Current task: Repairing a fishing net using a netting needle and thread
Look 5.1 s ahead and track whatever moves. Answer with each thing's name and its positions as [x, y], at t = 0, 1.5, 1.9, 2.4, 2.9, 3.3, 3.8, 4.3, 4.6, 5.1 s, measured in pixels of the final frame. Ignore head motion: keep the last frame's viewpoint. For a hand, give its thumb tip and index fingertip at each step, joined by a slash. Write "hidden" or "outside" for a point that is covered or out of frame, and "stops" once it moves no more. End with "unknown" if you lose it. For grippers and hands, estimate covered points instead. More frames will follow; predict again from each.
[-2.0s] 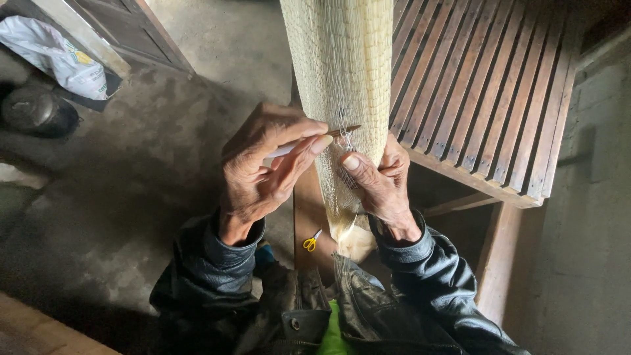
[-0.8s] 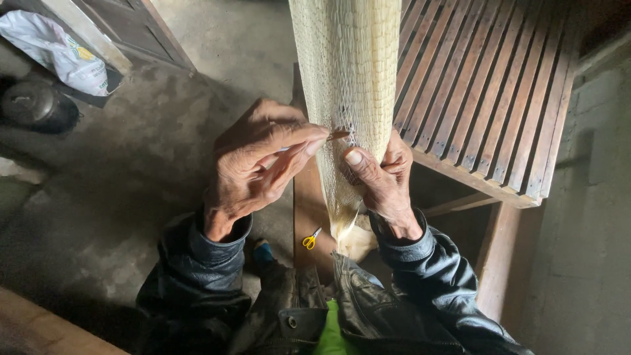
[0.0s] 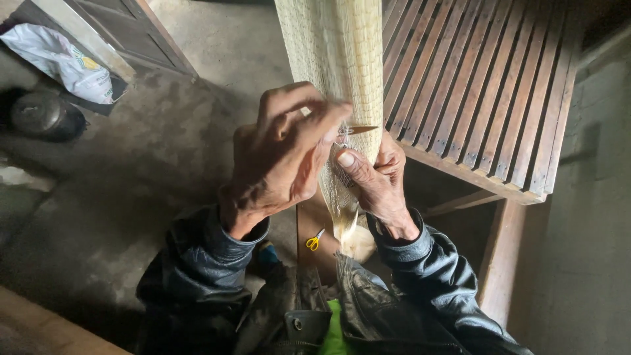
netting needle wound with white thread: [330, 134] [359, 97] [306, 121] [226, 188] [244, 164] [258, 205] [249, 153] [279, 146] [277, 147] [279, 187]
cream fishing net: [342, 99] [334, 116] [330, 85] [328, 101] [329, 106] [328, 104] [343, 113] [345, 118] [353, 116] [344, 105]
left hand: [334, 125]/[335, 104] [381, 70]/[410, 38] [186, 231]/[303, 110] [198, 208]/[223, 194] [209, 204]/[225, 168] [184, 250]/[244, 213] [223, 190]/[232, 142] [255, 141]/[299, 126] [264, 156]/[285, 131] [275, 190]/[281, 172]
right hand: [343, 156]/[342, 123] [324, 150]/[362, 104] [335, 159]/[324, 112] [328, 161]/[326, 136] [328, 162]/[324, 132] [328, 159]/[324, 142] [349, 149]/[350, 121] [354, 149]/[356, 117] [366, 145]/[372, 122] [351, 150]/[351, 115]

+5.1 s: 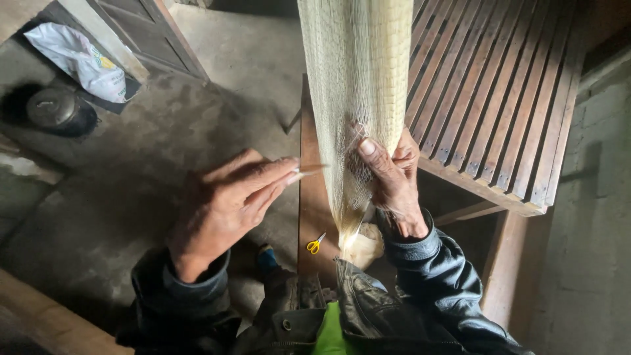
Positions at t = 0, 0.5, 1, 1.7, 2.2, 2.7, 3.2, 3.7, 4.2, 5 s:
netting needle wound with white thread: [294, 177] [327, 114] [314, 147] [330, 123] [333, 122] [335, 119] [336, 123] [339, 121] [330, 132] [339, 130]
left hand: [290, 180]/[297, 163] [191, 256]/[307, 108] [320, 162]/[325, 130] [312, 124]/[336, 113] [312, 110]/[341, 112] [317, 106]/[341, 110] [321, 106]/[345, 111] [325, 109]/[352, 108] [319, 132]/[337, 125] [340, 136]/[346, 126]
right hand: [363, 145]/[364, 113] [357, 156]/[356, 128] [362, 155]/[350, 127] [378, 146]/[351, 113] [373, 143]/[350, 118] [374, 143]/[355, 113] [374, 144]/[352, 124] [374, 144]/[356, 115] [367, 147]/[353, 122] [370, 148]/[365, 134]

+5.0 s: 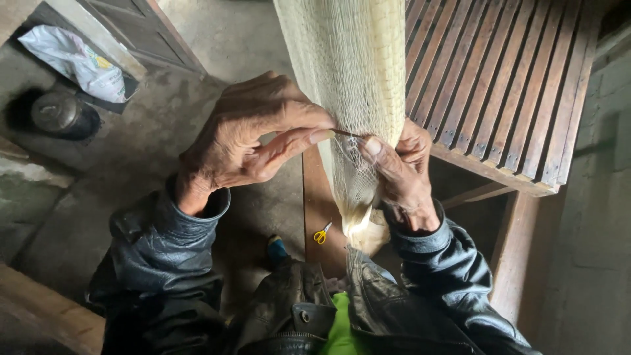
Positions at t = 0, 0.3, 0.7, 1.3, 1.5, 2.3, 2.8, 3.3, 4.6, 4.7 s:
netting needle wound with white thread: [325, 128] [340, 139] [339, 129] [316, 135] [308, 132] [318, 182] [321, 188] [322, 117] [301, 166] [288, 157]
cream fishing net: [355, 99] [364, 98] [361, 92] [364, 83] [365, 83] [362, 92] [365, 90] [369, 87] [363, 91] [363, 92]
left hand: [327, 134]/[333, 124] [341, 144]/[352, 132] [337, 135]/[346, 129] [326, 140]/[328, 126] [315, 137]/[318, 124] [333, 185]/[336, 171] [336, 195]/[340, 177] [290, 215]/[310, 110] [340, 172]/[345, 165] [340, 170]/[344, 161]
right hand: [362, 144]/[356, 129] [373, 139]/[369, 122] [368, 138]/[370, 122] [367, 136]/[373, 108] [367, 138]/[374, 117] [360, 140]/[375, 117] [360, 121]/[380, 93] [381, 123]/[374, 129] [366, 133]/[373, 109] [369, 134]/[376, 110]

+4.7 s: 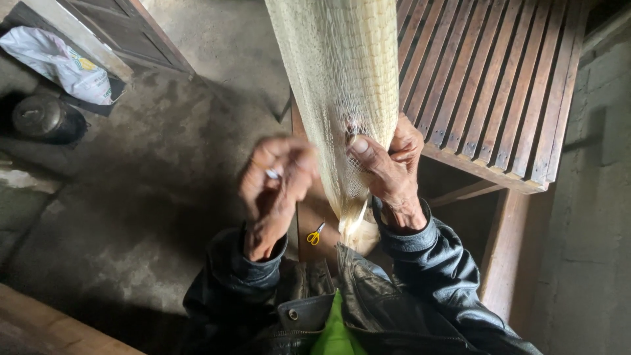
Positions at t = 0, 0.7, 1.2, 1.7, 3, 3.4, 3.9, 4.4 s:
netting needle wound with white thread: [270, 172] [265, 160] [261, 158] [272, 156] [279, 146] [296, 159] [287, 164] [304, 172]
cream fishing net: [347, 101] [347, 103] [355, 102] [356, 102] [360, 105] stops
left hand: [324, 184]/[328, 175] [320, 140]/[310, 128] [307, 137]/[302, 132] [313, 132]/[314, 131] [270, 156]/[292, 153] [285, 183]/[292, 160] [332, 147]/[327, 123] [316, 156]/[332, 162]
right hand: [355, 144]/[361, 119] [351, 147]/[363, 135] [370, 139]/[388, 99] [379, 141]/[367, 122] [363, 150]/[366, 143] [365, 147]/[369, 140] [359, 145]/[365, 138] [361, 141]/[368, 156]

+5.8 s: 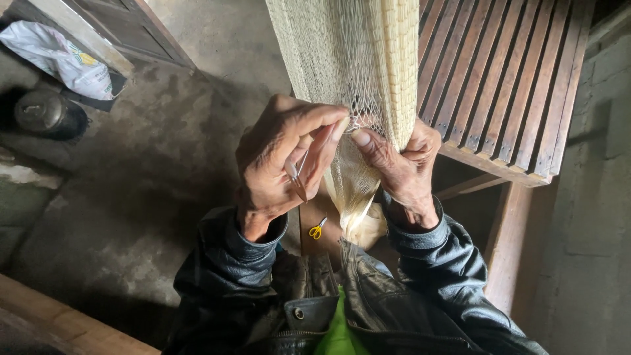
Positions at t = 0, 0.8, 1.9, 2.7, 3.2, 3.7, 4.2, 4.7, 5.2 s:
netting needle wound with white thread: [293, 174] [292, 171] [260, 160] [331, 164] [320, 147] [329, 127] [320, 117] [310, 128] [284, 153]
cream fishing net: [357, 99] [354, 101] [352, 98] [350, 95] [348, 91] [348, 84] [344, 85] [345, 88] [343, 90]
left hand: [327, 132]/[336, 112] [330, 138]/[334, 147] [268, 158]/[280, 148] [331, 175]/[310, 122] [294, 148]/[322, 106] [325, 138]/[323, 112] [305, 157]/[327, 101] [306, 112]/[298, 105] [252, 156]/[245, 152]
right hand: [355, 136]/[357, 129] [356, 135]/[358, 125] [356, 142]/[358, 136] [354, 138]/[353, 140] [350, 136]/[349, 141] [349, 130]/[345, 125] [344, 128]/[345, 114] [343, 125]/[342, 126] [340, 129]/[339, 130]

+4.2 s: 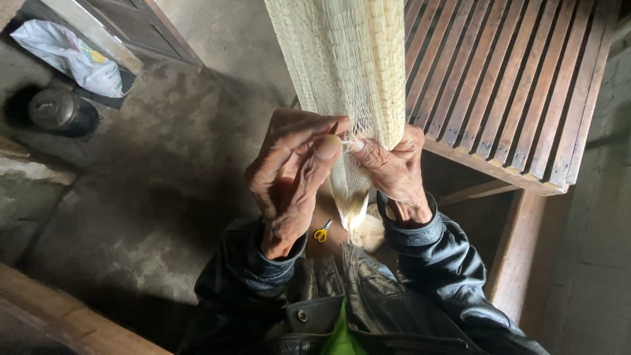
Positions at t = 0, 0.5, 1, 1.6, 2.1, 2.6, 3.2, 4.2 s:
netting needle wound with white thread: [323, 143] [313, 152] [283, 188] [218, 199] [275, 220] [285, 169] [281, 185] [332, 167]
cream fishing net: [351, 101] [352, 104] [350, 105] [351, 109] [347, 108] [351, 113] [351, 113] [389, 121]
left hand: [307, 186]/[331, 125] [310, 135]/[301, 129] [250, 190]/[242, 189] [105, 253]/[105, 243] [260, 207]/[266, 203] [312, 154]/[313, 134] [286, 144]/[305, 131] [358, 117]/[357, 98]
right hand: [350, 145]/[351, 131] [349, 142]/[348, 143] [346, 146]/[346, 146] [347, 147]/[343, 136] [337, 130]/[347, 144] [327, 151]/[338, 148] [355, 136]/[357, 138] [401, 154]/[398, 140]

